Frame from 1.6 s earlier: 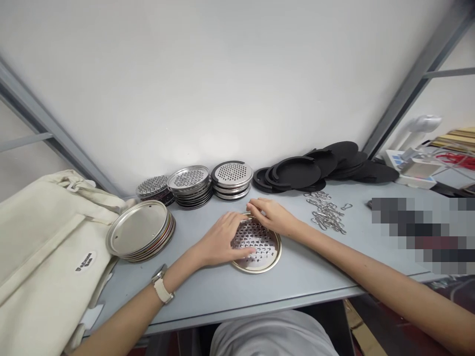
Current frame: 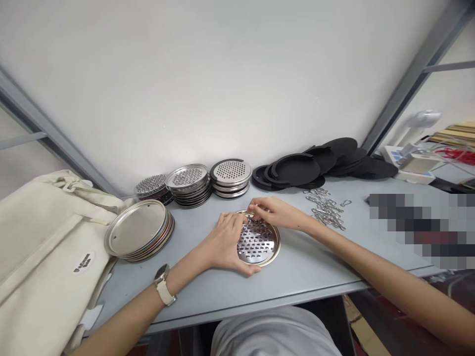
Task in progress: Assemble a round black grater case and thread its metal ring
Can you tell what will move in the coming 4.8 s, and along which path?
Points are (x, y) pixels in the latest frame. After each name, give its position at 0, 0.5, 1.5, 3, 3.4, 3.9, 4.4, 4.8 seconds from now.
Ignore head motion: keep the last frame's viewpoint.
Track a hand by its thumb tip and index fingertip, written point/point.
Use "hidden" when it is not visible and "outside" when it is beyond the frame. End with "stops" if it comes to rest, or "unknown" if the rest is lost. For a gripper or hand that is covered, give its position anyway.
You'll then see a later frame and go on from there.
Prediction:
silver perforated round lid: (186, 176) (186, 176) (186, 176) (188, 176) (174, 159) (251, 183) (242, 202) (251, 228)
left hand: (259, 274)/(253, 225) (259, 273)/(256, 225) (261, 273)/(258, 221) (169, 189)/(173, 187) (163, 180)/(166, 179) (227, 209)/(223, 210) (219, 197)/(226, 212) (231, 219)/(228, 223)
right hand: (252, 208)/(251, 214) (252, 220)/(249, 212) (253, 219)/(252, 212) (255, 212)/(255, 215) (255, 212)/(255, 215) (273, 176)/(261, 179) (260, 190)/(257, 191) (264, 211)/(261, 211)

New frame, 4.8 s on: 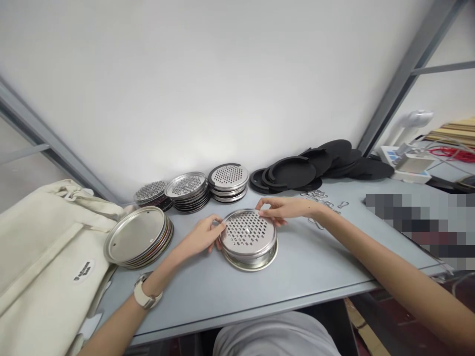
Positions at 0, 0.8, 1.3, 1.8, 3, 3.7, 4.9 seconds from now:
silver perforated round lid: (248, 232) (249, 239) (249, 240) (249, 240) (252, 249) (246, 246) (246, 249)
left hand: (229, 223)/(226, 227) (229, 227)/(227, 230) (229, 228)/(227, 229) (229, 228)/(224, 233) (232, 233)/(232, 230) (230, 219)/(223, 232) (230, 220)/(227, 231)
right hand: (260, 215)/(258, 215) (262, 222)/(256, 220) (263, 223)/(256, 218) (261, 223)/(267, 225) (261, 221)/(254, 217) (260, 225)/(259, 227) (243, 208)/(256, 221)

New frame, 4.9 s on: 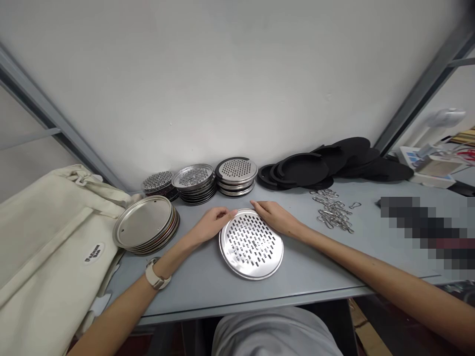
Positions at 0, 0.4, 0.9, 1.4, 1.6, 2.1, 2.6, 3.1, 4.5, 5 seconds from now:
silver perforated round lid: (252, 243) (250, 241) (248, 234) (248, 234) (248, 234) (248, 233) (248, 232) (249, 232) (249, 232) (252, 234)
left hand: (237, 213)/(233, 224) (237, 212)/(234, 224) (230, 209)/(227, 219) (225, 269)/(235, 206) (229, 263)/(236, 202) (231, 259)/(239, 202) (233, 257)/(238, 202) (241, 240)/(242, 204) (242, 239)/(243, 205) (246, 240)/(247, 209)
right hand: (250, 202)/(263, 216) (252, 199)/(263, 214) (253, 206)/(258, 210) (280, 257)/(250, 201) (277, 257)/(248, 201) (279, 251)/(248, 209) (280, 249)/(251, 210) (254, 210)/(248, 203) (259, 202)/(258, 204) (288, 177)/(289, 177)

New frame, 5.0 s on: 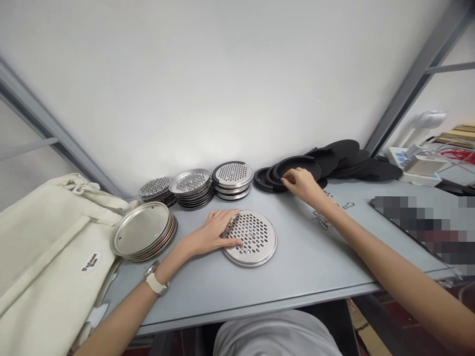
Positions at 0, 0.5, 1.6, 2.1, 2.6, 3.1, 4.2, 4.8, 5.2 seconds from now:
silver perforated round lid: (249, 237) (258, 242) (256, 243) (258, 244) (259, 245) (277, 225) (252, 232) (246, 229) (243, 228)
round black grater case: (298, 170) (297, 170) (216, 191) (212, 194) (214, 196) (233, 235) (241, 229) stops
left hand: (243, 244)/(244, 213) (251, 243)/(251, 219) (216, 199)/(213, 194) (209, 195)/(204, 193) (211, 196)/(207, 198) (230, 213)/(229, 209) (221, 214)/(222, 217) (221, 208)/(221, 221) (220, 212)/(222, 216)
right hand: (284, 179)/(284, 180) (275, 176)/(278, 178) (246, 217)/(240, 211) (249, 222)/(262, 218) (253, 223)/(264, 223) (268, 199)/(276, 206) (277, 231)/(262, 207) (273, 245)/(250, 210) (269, 247)/(249, 210)

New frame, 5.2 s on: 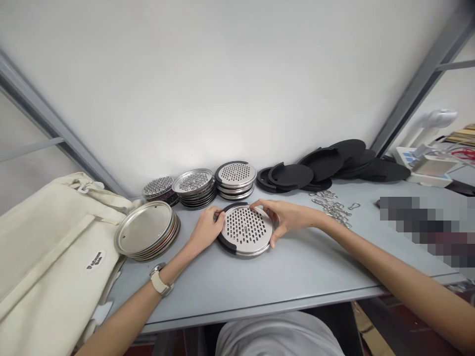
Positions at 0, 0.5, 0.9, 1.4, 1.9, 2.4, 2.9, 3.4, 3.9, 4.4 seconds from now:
silver perforated round lid: (246, 228) (246, 229) (245, 229) (244, 227) (240, 226) (238, 226) (237, 226) (236, 226) (235, 225) (239, 225)
round black grater case: (242, 228) (242, 229) (241, 230) (240, 228) (237, 227) stops
left hand: (223, 212)/(225, 216) (222, 213)/(224, 216) (219, 212)/(222, 217) (219, 211)/(222, 215) (217, 210)/(220, 216) (216, 210)/(219, 219) (219, 209)/(220, 213) (214, 208)/(216, 219) (213, 206)/(215, 217) (218, 208)/(215, 217)
right hand: (273, 247)/(252, 210) (271, 249)/(251, 212) (267, 249)/(250, 212) (266, 247)/(248, 211) (260, 248)/(241, 230) (257, 245)/(240, 233) (254, 246)/(237, 234) (255, 241)/(236, 234) (252, 248)/(235, 233) (268, 196)/(271, 201)

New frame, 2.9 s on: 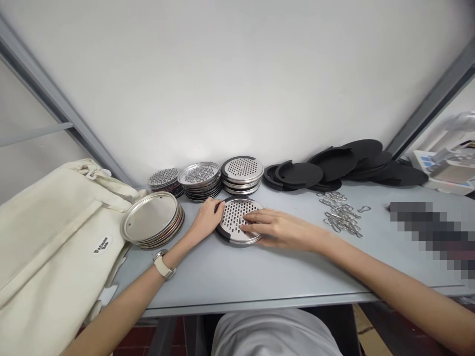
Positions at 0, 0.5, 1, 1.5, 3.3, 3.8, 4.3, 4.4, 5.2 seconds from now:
round black grater case: (239, 222) (238, 222) (237, 221) (241, 221) (265, 235) (265, 234) (265, 234) (265, 234) (259, 230)
small metal ring clip: hidden hidden hidden hidden hidden hidden (331, 192) (320, 194) (268, 200)
left hand: (224, 203)/(225, 208) (219, 202)/(220, 213) (219, 200)/(220, 211) (223, 202)/(219, 211) (260, 268)/(266, 240) (259, 266)/(272, 244) (256, 260)/(264, 246) (258, 259)/(269, 241) (255, 248)/(265, 223)
right hand: (259, 242)/(242, 229) (260, 237)/(241, 229) (257, 244)/(240, 228) (276, 193)/(278, 198) (342, 197)/(346, 196) (348, 199)/(351, 201) (332, 191)/(340, 193) (321, 192)/(328, 195) (271, 193)/(275, 201)

